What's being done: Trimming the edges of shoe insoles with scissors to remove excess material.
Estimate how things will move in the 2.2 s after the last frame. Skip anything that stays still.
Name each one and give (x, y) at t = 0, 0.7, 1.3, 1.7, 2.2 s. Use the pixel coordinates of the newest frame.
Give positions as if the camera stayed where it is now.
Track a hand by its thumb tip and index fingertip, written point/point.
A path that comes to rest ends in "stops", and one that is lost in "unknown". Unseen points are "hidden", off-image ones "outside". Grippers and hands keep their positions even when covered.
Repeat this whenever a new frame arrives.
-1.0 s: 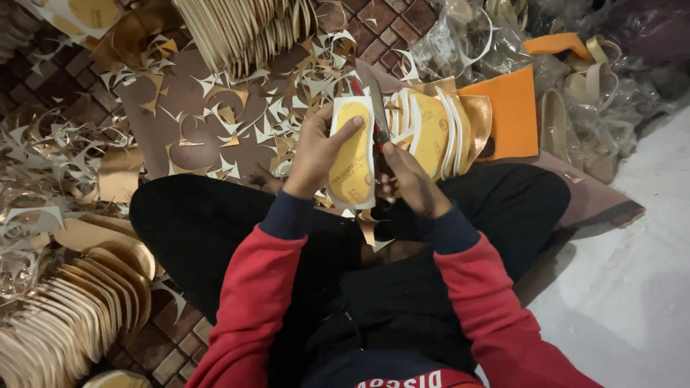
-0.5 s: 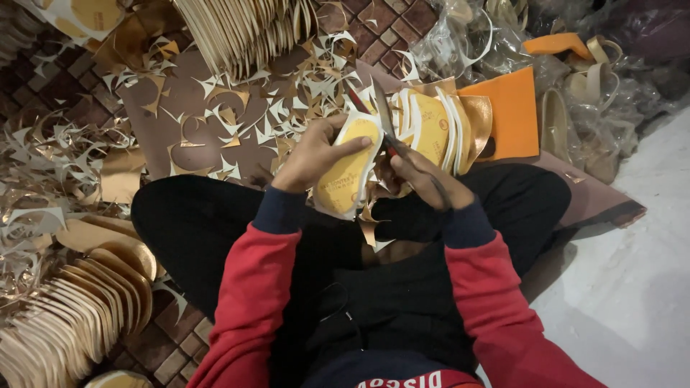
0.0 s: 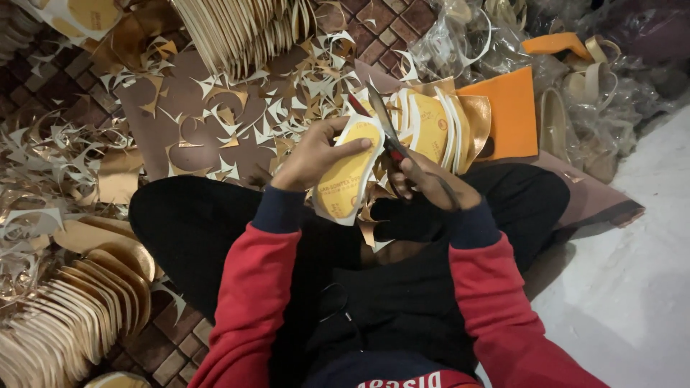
yellow insole with white edging: (347, 169) (341, 175) (361, 170) (381, 145) (367, 121)
large red and steel scissors: (392, 145) (395, 151) (424, 123) (452, 109) (452, 108)
left hand: (369, 147)/(368, 131) (368, 151)/(368, 137) (366, 150)/(363, 137) (359, 146)/(352, 121) (347, 137)/(341, 123)
right hand: (398, 158)/(387, 174) (409, 160)/(394, 179) (437, 128)/(410, 146) (459, 114)/(430, 128) (454, 113)/(430, 124)

